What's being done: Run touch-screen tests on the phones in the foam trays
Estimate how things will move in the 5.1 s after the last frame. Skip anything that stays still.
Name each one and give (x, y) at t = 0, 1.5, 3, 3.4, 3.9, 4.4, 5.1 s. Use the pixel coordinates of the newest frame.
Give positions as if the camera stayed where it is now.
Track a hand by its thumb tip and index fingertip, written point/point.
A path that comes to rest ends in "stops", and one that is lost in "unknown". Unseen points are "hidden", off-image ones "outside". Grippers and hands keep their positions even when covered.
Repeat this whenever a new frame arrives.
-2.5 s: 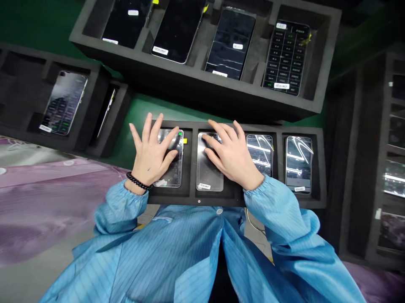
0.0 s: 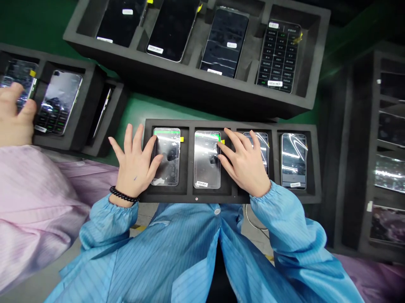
left hand: (162, 153)/(159, 136) (158, 184)/(153, 163) (166, 213)/(163, 181) (173, 214)/(173, 183) (160, 212)/(161, 183) (173, 216)/(176, 185) (172, 201)/(177, 176)
right hand: (219, 154)/(217, 144) (221, 182)/(219, 172) (213, 198)/(210, 189) (203, 200)/(199, 189) (199, 199)/(195, 189) (198, 199)/(195, 189) (199, 187)/(195, 180)

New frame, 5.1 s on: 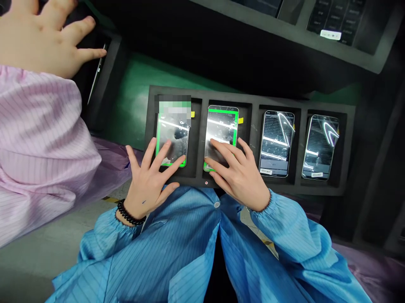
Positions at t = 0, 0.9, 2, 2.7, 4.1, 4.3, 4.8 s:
left hand: (180, 183)/(186, 156) (184, 171)/(190, 148) (190, 119)/(193, 97) unknown
right hand: (210, 170)/(206, 162) (210, 156)/(209, 148) (215, 116)/(212, 109) (242, 127)/(239, 113) (209, 179)/(204, 171) (222, 154)/(213, 145) (213, 119)/(210, 111)

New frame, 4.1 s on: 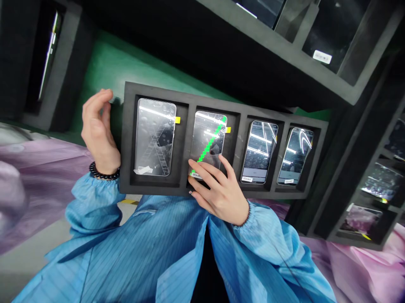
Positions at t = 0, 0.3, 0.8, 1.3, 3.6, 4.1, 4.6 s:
right hand: (192, 191)/(188, 181) (206, 169)/(198, 157) (200, 128)/(196, 117) (206, 158)/(205, 148) (172, 122)/(172, 107) (154, 155)/(154, 142) (137, 184)/(137, 170)

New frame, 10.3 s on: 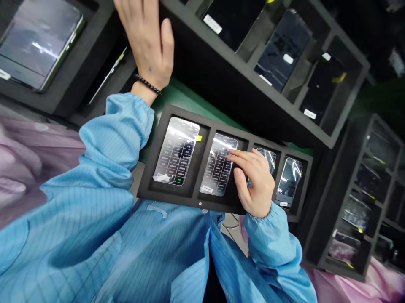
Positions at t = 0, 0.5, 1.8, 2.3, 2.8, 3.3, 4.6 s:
left hand: (172, 13)/outside (162, 160)/(168, 137) (199, 132)/(181, 94) (197, 134)/(183, 100) (195, 136)/(187, 102) (194, 139)/(188, 105) (176, 160)/(184, 134)
right hand: (237, 168)/(226, 159) (227, 173)/(224, 166) (243, 167)/(237, 156) (244, 168)/(239, 159) (244, 168)/(243, 160) (245, 169)/(242, 158) (252, 187)/(247, 172)

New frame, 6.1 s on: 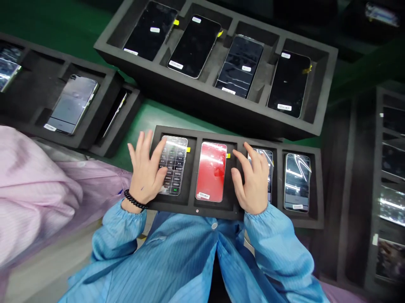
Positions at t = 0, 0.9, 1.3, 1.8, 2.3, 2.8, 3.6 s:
left hand: (167, 169)/(166, 138) (149, 216)/(154, 186) (151, 214)/(156, 186) (152, 212)/(158, 185) (151, 215)/(149, 186) (146, 215)/(149, 183) (189, 181)/(200, 166)
right hand: (234, 168)/(232, 152) (203, 212)/(199, 194) (202, 210)/(198, 194) (204, 209)/(198, 193) (204, 211)/(200, 191) (225, 199)/(222, 177) (215, 154)/(217, 143)

